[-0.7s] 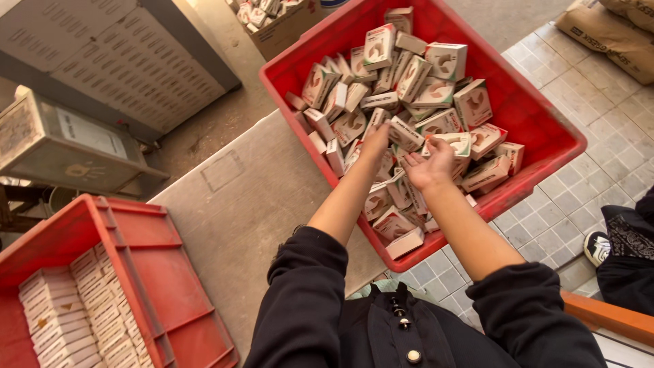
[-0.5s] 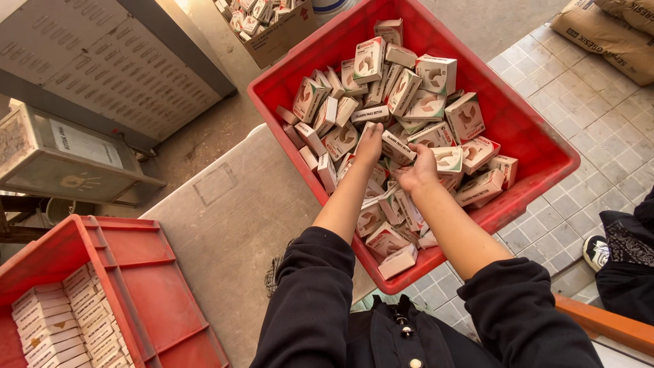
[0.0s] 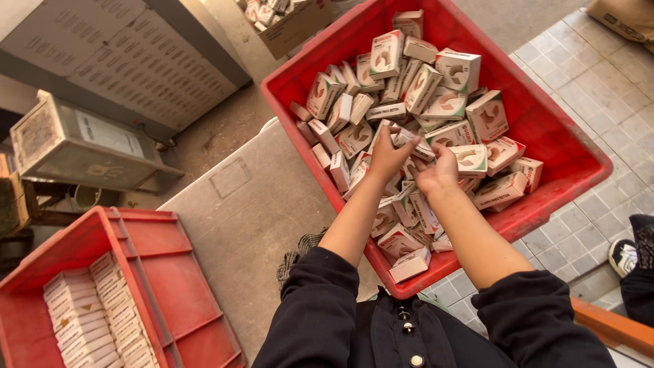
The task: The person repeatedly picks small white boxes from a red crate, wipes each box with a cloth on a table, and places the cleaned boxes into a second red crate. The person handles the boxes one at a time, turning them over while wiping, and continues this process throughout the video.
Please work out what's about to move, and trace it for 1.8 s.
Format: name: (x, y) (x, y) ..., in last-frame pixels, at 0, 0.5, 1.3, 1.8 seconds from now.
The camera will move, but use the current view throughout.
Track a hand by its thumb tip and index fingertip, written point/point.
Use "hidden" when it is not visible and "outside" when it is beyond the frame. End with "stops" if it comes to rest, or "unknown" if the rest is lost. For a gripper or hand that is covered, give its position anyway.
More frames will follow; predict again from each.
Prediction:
small white printed box: (414, 143) (313, 233) (272, 304) (266, 304)
dark striped cloth: (298, 256) (298, 256) (306, 266) (310, 267)
left hand: (419, 138)/(400, 129) (333, 273)/(286, 235) (278, 332)/(258, 293) (273, 328)/(247, 291)
right hand: (432, 143)/(431, 147) (339, 221)/(343, 207) (281, 291)/(270, 277) (290, 299)/(266, 296)

